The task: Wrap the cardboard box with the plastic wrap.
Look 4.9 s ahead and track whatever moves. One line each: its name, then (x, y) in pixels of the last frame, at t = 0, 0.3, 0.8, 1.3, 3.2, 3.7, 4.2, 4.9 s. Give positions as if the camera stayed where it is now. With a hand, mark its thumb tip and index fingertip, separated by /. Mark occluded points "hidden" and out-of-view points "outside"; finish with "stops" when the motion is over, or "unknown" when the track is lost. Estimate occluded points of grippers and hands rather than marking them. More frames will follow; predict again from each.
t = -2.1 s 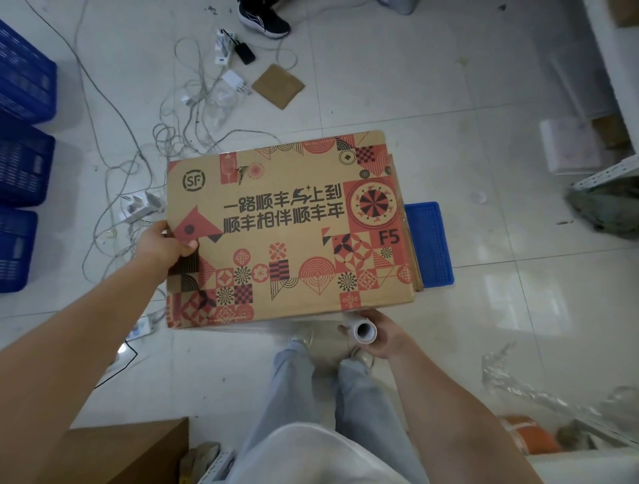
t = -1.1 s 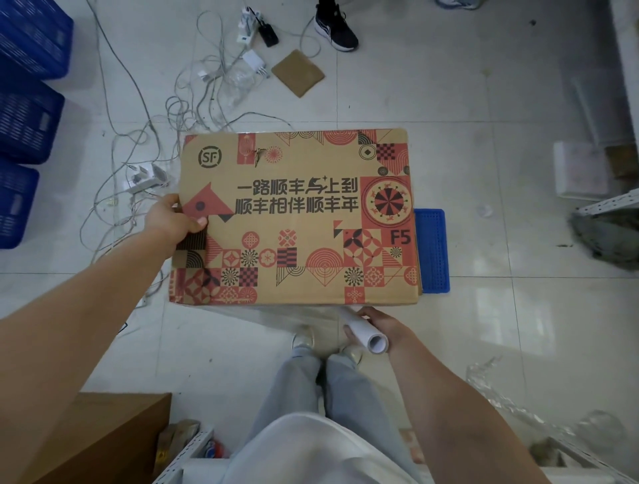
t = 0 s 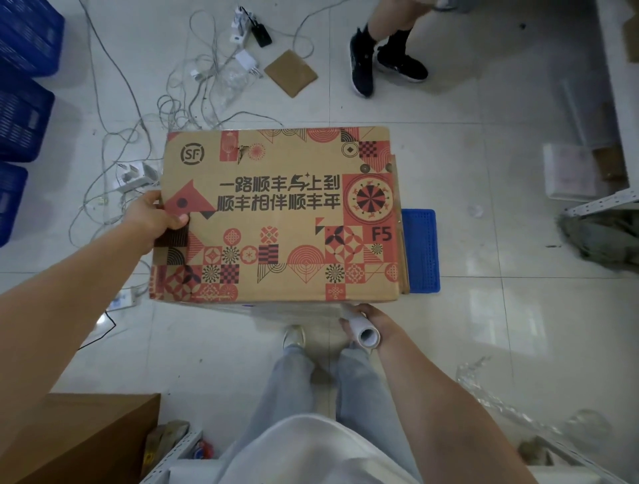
roll of clear plastic wrap: (361, 328) (364, 329) (380, 329) (391, 325) hidden (401, 290) (393, 296) (387, 312)
left hand: (187, 219)/(174, 199) (187, 219)/(174, 199) (186, 221)/(177, 199) (187, 220)/(176, 198) (195, 205)/(128, 202) (253, 255)/(268, 268) (252, 261)/(262, 271) (253, 261)/(273, 265)
right hand: (349, 311)/(346, 310) (349, 305)/(350, 314) (371, 310)/(365, 316) (378, 304)/(376, 312) unknown

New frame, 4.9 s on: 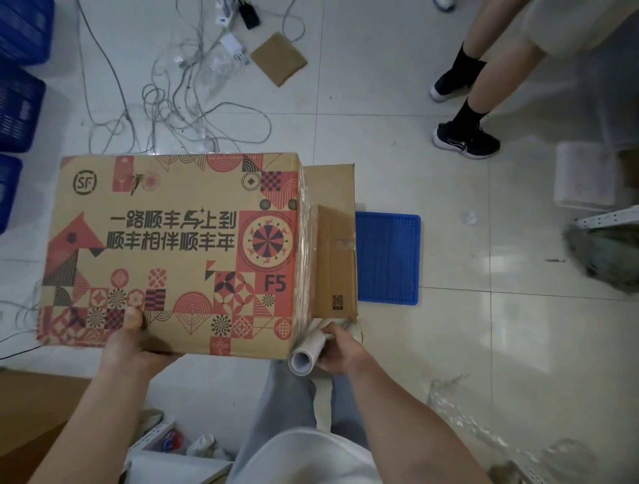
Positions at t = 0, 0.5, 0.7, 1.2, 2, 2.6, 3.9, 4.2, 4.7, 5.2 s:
cardboard box with red print: (175, 251) (173, 253) (170, 253) (162, 251) (173, 255) (169, 252) (178, 240) (184, 239) (180, 240) (178, 240)
roll of clear plastic wrap: (310, 349) (311, 348) (313, 345) (318, 342) (323, 340) (335, 328) (327, 296) (344, 312) (348, 303) (345, 285)
left hand: (141, 301)/(167, 304) (141, 298)/(162, 303) (140, 300)/(162, 304) (131, 300)/(153, 308) (137, 304)/(163, 306) (136, 299)/(163, 304) (190, 218)/(98, 198) (327, 204)/(283, 134) (297, 219)/(297, 156) (298, 217)/(296, 153)
right hand: (312, 330)/(306, 336) (313, 324)/(304, 331) (317, 323)/(306, 330) (322, 325)/(311, 333) (312, 321)/(317, 336) (325, 300)/(329, 315) (334, 286)/(329, 297) (344, 288)/(341, 298) (341, 287)/(345, 294) (348, 286)/(349, 298)

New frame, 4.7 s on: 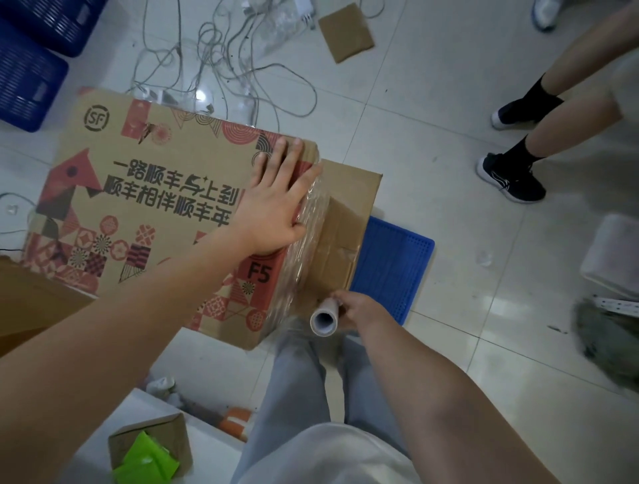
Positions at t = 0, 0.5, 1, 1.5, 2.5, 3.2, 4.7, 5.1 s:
cardboard box with red print: (170, 213) (167, 212) (167, 214) (166, 212) (171, 216) (166, 210) (183, 212) (174, 214)
roll of clear plastic wrap: (326, 316) (329, 297) (318, 277) (313, 277) (320, 274) (326, 265) (321, 237) (335, 231)
left hand: (297, 223)/(316, 160) (299, 222)/(316, 157) (305, 215)/(315, 161) (320, 216)/(316, 161) (316, 280)/(310, 255) (319, 268)/(313, 248) (316, 262)/(288, 196) (312, 266)/(288, 196)
right hand: (324, 299)/(326, 306) (331, 300)/(330, 310) (329, 286)/(326, 294) (326, 278)/(323, 285) (333, 267)/(328, 275) (346, 272)/(349, 248) (332, 264)/(319, 242) (329, 248)/(332, 235)

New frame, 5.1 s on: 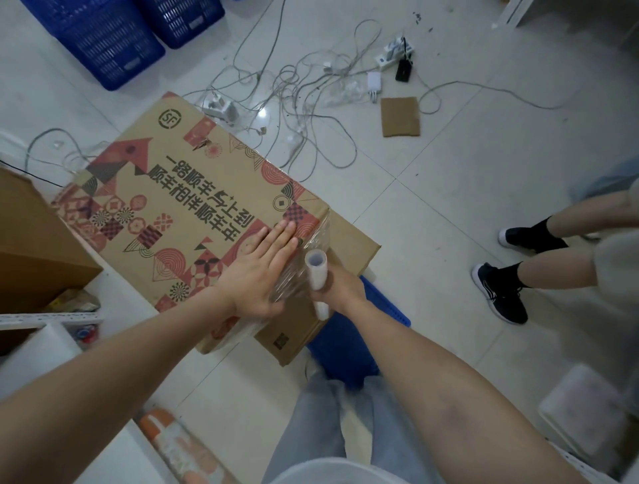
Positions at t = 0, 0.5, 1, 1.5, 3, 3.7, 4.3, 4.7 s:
cardboard box with red print: (193, 217) (206, 207) (214, 205) (207, 206) (218, 195) (212, 205) (217, 202) (221, 199)
roll of clear plastic wrap: (318, 280) (319, 276) (310, 262) (317, 258) (343, 238) (351, 226) (353, 220) (357, 206)
left hand: (285, 303)/(290, 237) (296, 298)/(292, 233) (287, 305)/(293, 235) (285, 301)/(294, 233) (291, 286)/(300, 222) (293, 290)/(294, 224) (330, 260)/(298, 211) (323, 250)/(294, 213)
right hand: (307, 292)/(315, 282) (313, 295)/(313, 278) (312, 278)/(324, 268) (310, 281)/(311, 269) (346, 262)/(341, 249) (355, 243)/(343, 234) (364, 226)/(352, 226) (364, 218)/(350, 211)

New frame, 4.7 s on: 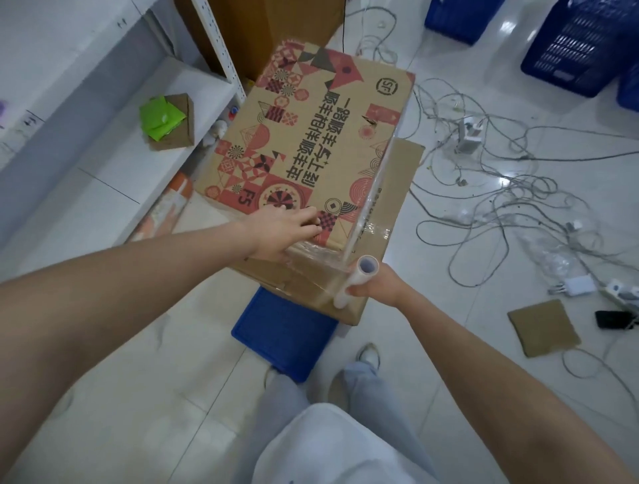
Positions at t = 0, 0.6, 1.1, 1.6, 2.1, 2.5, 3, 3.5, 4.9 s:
roll of clear plastic wrap: (356, 280) (369, 273) (377, 267) (382, 247) (374, 226) (374, 225) (373, 224) (370, 219) (385, 238)
left hand: (295, 255)/(323, 219) (292, 249)/(313, 224) (293, 250)/(315, 224) (287, 224)/(313, 221) (296, 233)/(313, 229) (326, 222)/(320, 212) (260, 175)/(258, 199) (262, 179)/(248, 232) (328, 225)/(315, 241)
right hand: (348, 291)/(348, 274) (360, 285)/(360, 270) (370, 279)/(367, 266) (375, 257)/(375, 249) (366, 242)/(363, 232) (360, 237)/(363, 232) (362, 237)/(361, 228) (358, 236)/(358, 223) (387, 255)/(379, 241)

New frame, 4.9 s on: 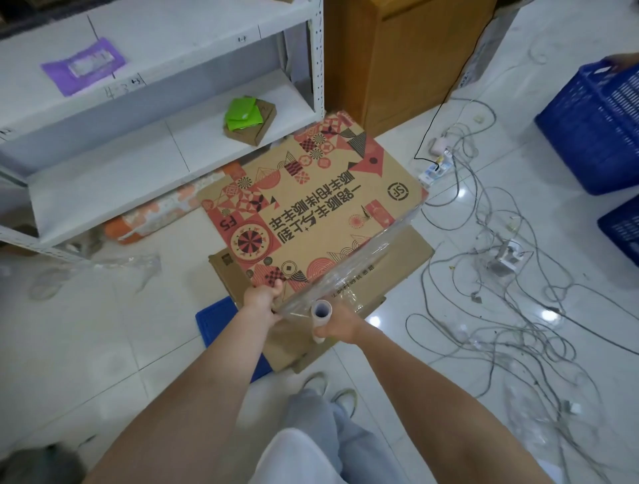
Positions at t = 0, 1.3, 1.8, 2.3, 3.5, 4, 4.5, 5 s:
roll of clear plastic wrap: (321, 319) (346, 303) (352, 293) (362, 296) (391, 281) (398, 270) (400, 261) (407, 262)
right hand: (313, 335)/(313, 319) (341, 320)/(338, 302) (350, 309)/(343, 294) (366, 312)/(357, 297) (398, 296)/(385, 286) (397, 280)/(397, 271) (396, 269)/(390, 259) (401, 266)/(398, 254)

